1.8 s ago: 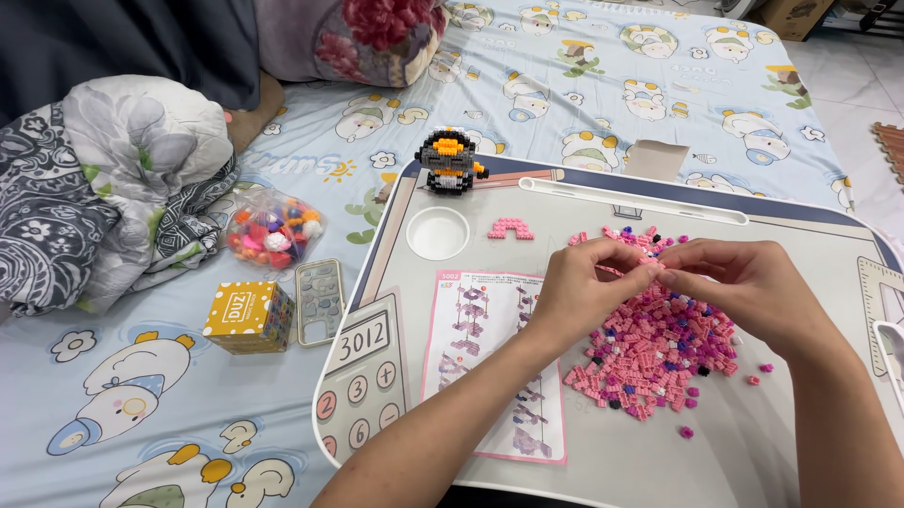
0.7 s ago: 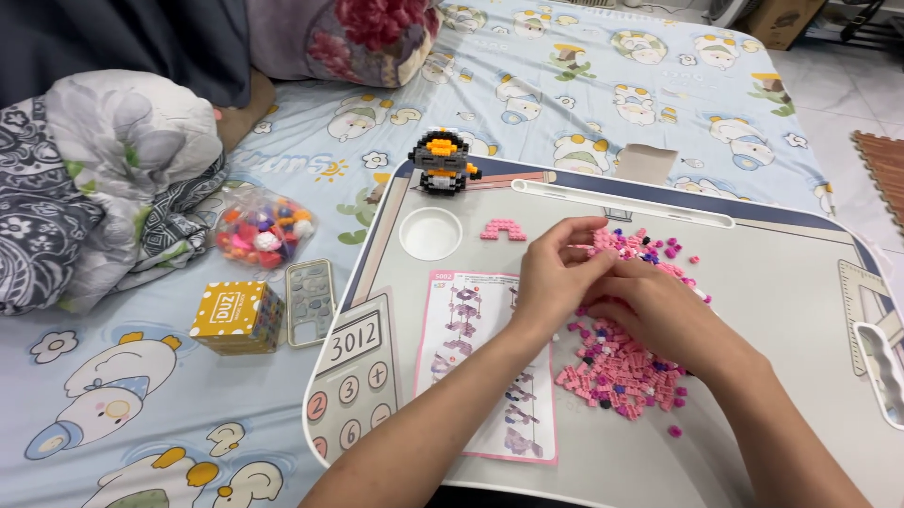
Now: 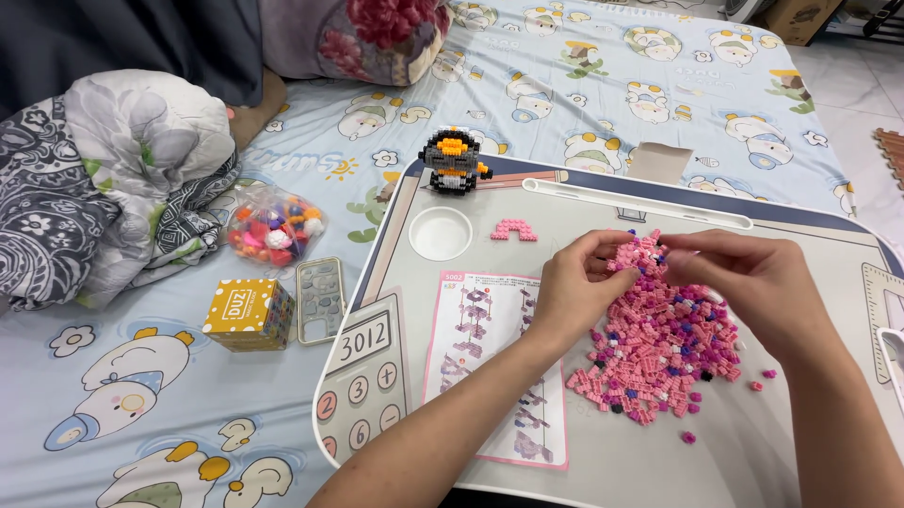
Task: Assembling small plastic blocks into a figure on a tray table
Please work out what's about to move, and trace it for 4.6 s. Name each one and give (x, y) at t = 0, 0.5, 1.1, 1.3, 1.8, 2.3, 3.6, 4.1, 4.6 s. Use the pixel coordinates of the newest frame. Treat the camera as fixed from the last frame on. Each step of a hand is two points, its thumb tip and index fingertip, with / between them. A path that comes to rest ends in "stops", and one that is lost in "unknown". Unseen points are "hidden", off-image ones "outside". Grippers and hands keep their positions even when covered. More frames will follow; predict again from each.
pink block assembly: (630, 258) (634, 260) (658, 265) (657, 260) (660, 263) (659, 264) (652, 267) (649, 260) (644, 262)
left hand: (635, 272)/(634, 239) (638, 278)/(644, 242) (672, 291)/(665, 247) (670, 286)/(662, 244) (664, 282)/(664, 239) (664, 281)/(664, 240) (673, 288)/(664, 252) (661, 273)/(658, 276) (649, 266)/(648, 270)
right hand: (670, 264)/(662, 245) (686, 250)/(676, 239) (690, 252)/(674, 248) (689, 250)/(675, 248) (681, 253)/(670, 250) (681, 253)/(670, 250) (671, 267)/(666, 248) (675, 271)/(661, 255) (657, 297)/(644, 250)

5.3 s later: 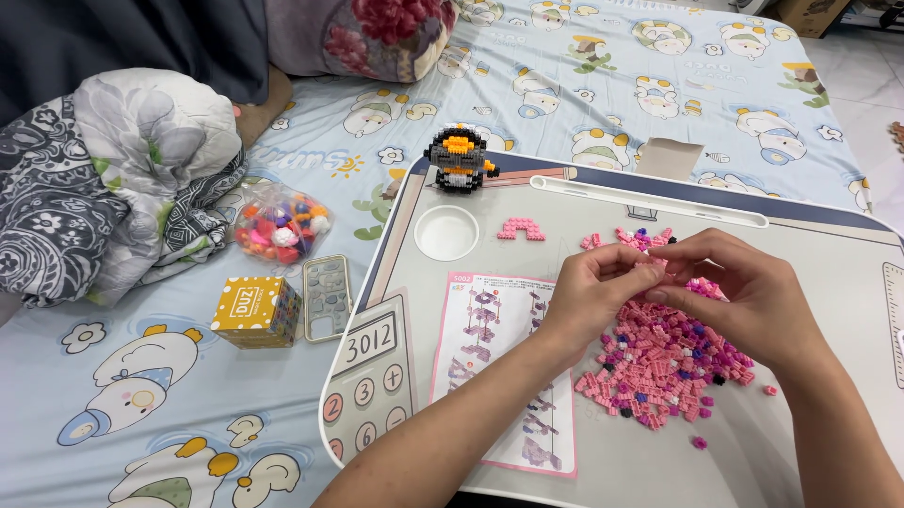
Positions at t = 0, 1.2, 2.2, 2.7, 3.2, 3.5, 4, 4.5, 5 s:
pink block assembly: (654, 265) (637, 253) (642, 257) (642, 255) (657, 258) (654, 261) (660, 255) (654, 264) (656, 256)
left hand: (659, 269)/(657, 271) (647, 256)/(643, 236) (648, 280)/(643, 224) (643, 280)/(640, 229) (652, 260)/(654, 235) (656, 264)/(649, 246) (658, 267)/(651, 252) (656, 258)/(650, 253) (665, 274)/(656, 243)
right hand: (657, 297)/(653, 254) (614, 340)/(608, 334) (654, 316)/(641, 307) (650, 314)/(642, 297) (689, 263)/(683, 248) (686, 263)/(680, 246) (678, 262)/(673, 249) (684, 256)/(677, 244) (688, 260)/(677, 253)

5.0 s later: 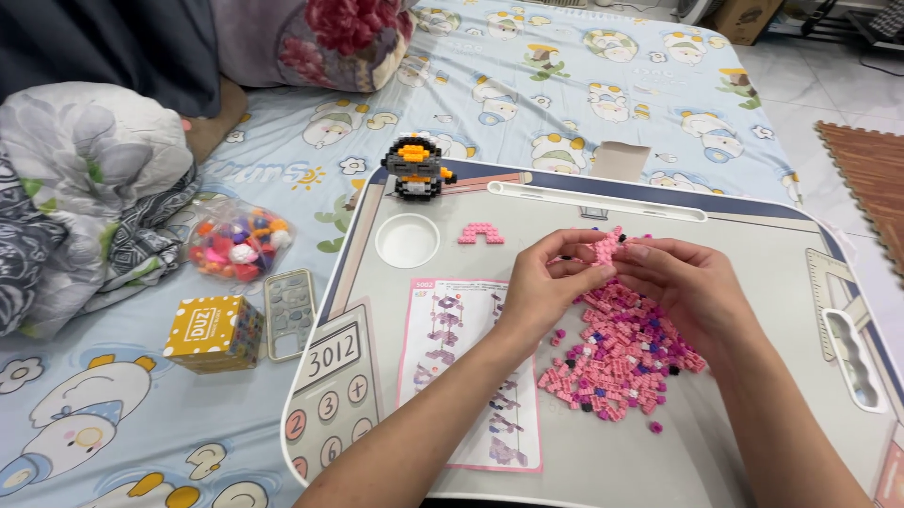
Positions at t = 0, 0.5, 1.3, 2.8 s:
pink block assembly: (605, 253) (613, 252) (612, 251) (626, 266)
left hand: (612, 269)/(603, 240) (617, 278)/(609, 238) (618, 276)/(605, 239) (625, 282)/(627, 248)
right hand: (634, 254)/(625, 249) (641, 248)/(631, 249) (635, 248)/(631, 248) (642, 264)/(668, 263)

